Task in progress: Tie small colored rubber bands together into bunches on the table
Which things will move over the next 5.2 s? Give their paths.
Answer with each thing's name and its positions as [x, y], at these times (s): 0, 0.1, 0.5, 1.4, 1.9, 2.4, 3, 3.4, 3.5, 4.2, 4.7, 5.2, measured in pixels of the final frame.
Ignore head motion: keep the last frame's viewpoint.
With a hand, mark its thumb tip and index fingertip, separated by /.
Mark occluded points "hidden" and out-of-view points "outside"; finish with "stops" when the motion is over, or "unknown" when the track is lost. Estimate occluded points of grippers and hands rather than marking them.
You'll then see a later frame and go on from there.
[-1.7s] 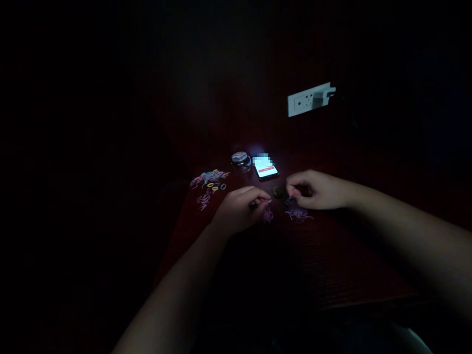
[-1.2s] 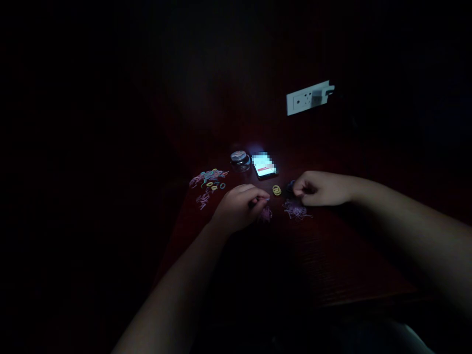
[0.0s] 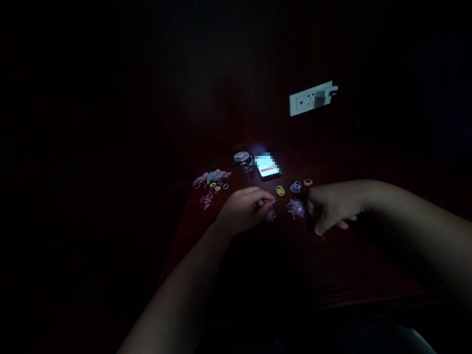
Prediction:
right hand: [317, 233]/[324, 230] [319, 235]/[323, 231] [325, 231]/[318, 228] [289, 205]/[290, 203] [283, 208]/[284, 210] [284, 209]/[285, 213] [302, 211]/[301, 213] [284, 207]/[284, 208] [279, 208]/[280, 208] [278, 199]/[278, 202] [285, 198]/[285, 201] [288, 203]/[285, 205]

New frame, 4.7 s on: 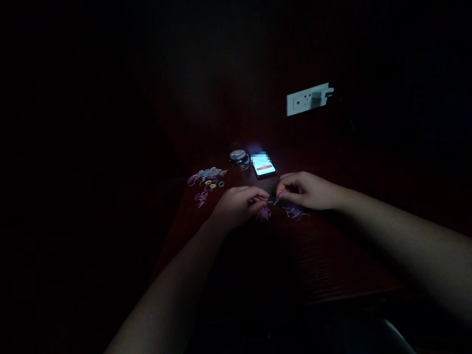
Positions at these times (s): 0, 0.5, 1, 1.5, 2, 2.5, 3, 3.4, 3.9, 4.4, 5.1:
purple rubber band: [276, 202] [279, 204] [283, 204] [298, 210] hidden hidden hidden hidden hidden hidden hidden
purple rubber band: hidden hidden hidden hidden hidden hidden [202, 204] [205, 199] [265, 196] [270, 195] [286, 197]
left hand: [266, 205]/[269, 199] [261, 204]/[269, 200] [262, 210]/[270, 206] [248, 198]/[262, 195] [192, 188]/[201, 184] [196, 204]/[198, 198] [200, 209]/[199, 210] [202, 203]/[204, 205] [258, 199]/[256, 202] [262, 196]/[261, 199] [257, 195]/[258, 199]
right hand: [279, 197]/[279, 200] [282, 202]/[279, 204] [286, 201]/[285, 204] [304, 211]/[305, 212] [290, 186]/[302, 189] [300, 220]/[299, 220] [294, 198]/[302, 210] [284, 185]/[295, 192] [270, 201]/[268, 198] [276, 196]/[276, 197] [293, 199]/[296, 200]

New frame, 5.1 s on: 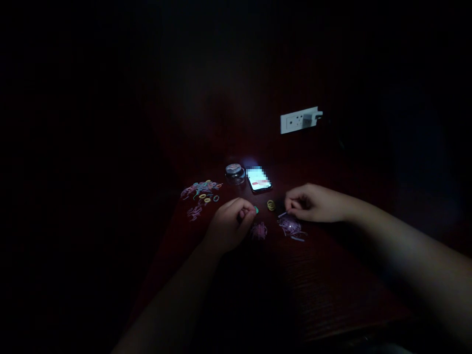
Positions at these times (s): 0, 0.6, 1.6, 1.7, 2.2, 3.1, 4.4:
purple rubber band: [282, 214] [297, 222] hidden hidden hidden hidden hidden
left hand: [253, 212]/[254, 215] [249, 212]/[250, 214] [233, 206]/[234, 207] [199, 199]/[204, 199] [197, 214]/[197, 207] [202, 213]/[203, 212] [197, 204]/[196, 200]
right hand: [290, 217]/[293, 218] [303, 224]/[303, 223] [294, 233]/[307, 230] [286, 220]/[304, 221] [276, 213]/[294, 218] [274, 213]/[292, 217] [274, 209]/[290, 215]

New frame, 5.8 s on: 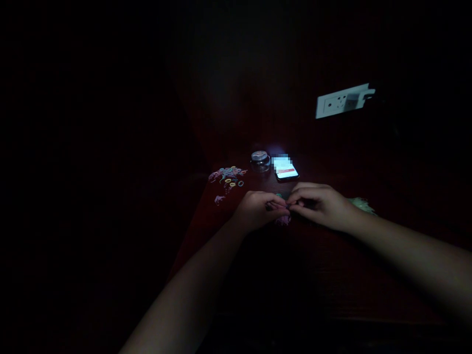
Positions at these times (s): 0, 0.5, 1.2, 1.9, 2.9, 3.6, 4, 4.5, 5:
small bunch of purple rubber bands: [285, 206] [289, 208] [312, 202] hidden hidden hidden hidden hidden hidden
pink rubber band: hidden hidden hidden hidden [224, 198] [224, 198] [225, 199] [229, 199] [248, 194]
left hand: [289, 214]/[287, 207] [289, 214]/[281, 206] [260, 197]/[258, 190] [220, 202]/[221, 198] [219, 196]/[220, 196] [218, 195]/[219, 191] [222, 200]/[224, 199] [227, 199]/[229, 200] [248, 194]/[248, 196]
right hand: [292, 209]/[287, 207] [293, 209]/[292, 211] [316, 204]/[316, 206] [317, 197]/[310, 202] [315, 191]/[309, 194] [314, 191]/[309, 194] [313, 192]/[308, 195] [312, 192]/[308, 195] [309, 193]/[304, 195]

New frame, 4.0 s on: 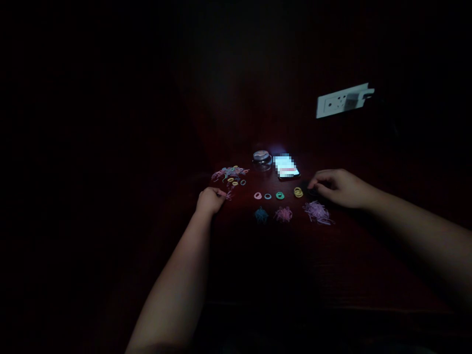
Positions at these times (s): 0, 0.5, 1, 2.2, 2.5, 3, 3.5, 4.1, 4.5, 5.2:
pink rubber band: [227, 197] [231, 196] [249, 191] [286, 208] [285, 209] hidden hidden hidden hidden hidden
left hand: [224, 198]/[226, 197] [229, 197]/[231, 197] [250, 190]/[250, 193] [268, 195]/[270, 196] [263, 193]/[265, 194] [217, 196]/[222, 194] [224, 197]/[225, 197] [232, 197]/[234, 196] [221, 187]/[222, 188] [229, 195]/[229, 195]
right hand: [315, 187]/[310, 191] [314, 188]/[309, 191] [310, 189]/[305, 191] [288, 207]/[286, 209] [289, 206]/[284, 206] [297, 199]/[292, 200] [300, 197]/[296, 198] [300, 198]/[296, 199] stops

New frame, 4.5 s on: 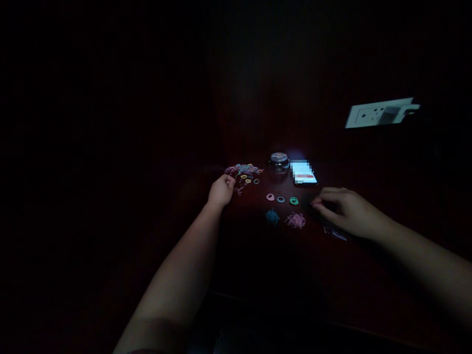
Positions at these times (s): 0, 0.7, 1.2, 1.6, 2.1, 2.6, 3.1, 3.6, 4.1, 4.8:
pink rubber band: hidden hidden hidden [241, 199] [242, 199] [249, 196] [298, 212] [296, 213] [295, 210] [292, 205]
left hand: [234, 182]/[235, 183] [240, 191]/[241, 191] [243, 195]/[244, 195] [237, 195]/[244, 190] [240, 203]/[240, 199] [247, 199]/[245, 200] [296, 210]/[292, 214] [295, 210]/[293, 215] [292, 206]/[289, 211] [286, 201]/[287, 205]
right hand: [315, 207]/[312, 208] [315, 207]/[312, 210] [314, 208]/[312, 211] [315, 208]/[313, 211] [315, 209]/[312, 210] [314, 209]/[312, 211] [298, 216]/[294, 213] [300, 214]/[298, 218] [301, 213]/[297, 215] [304, 210]/[301, 213]

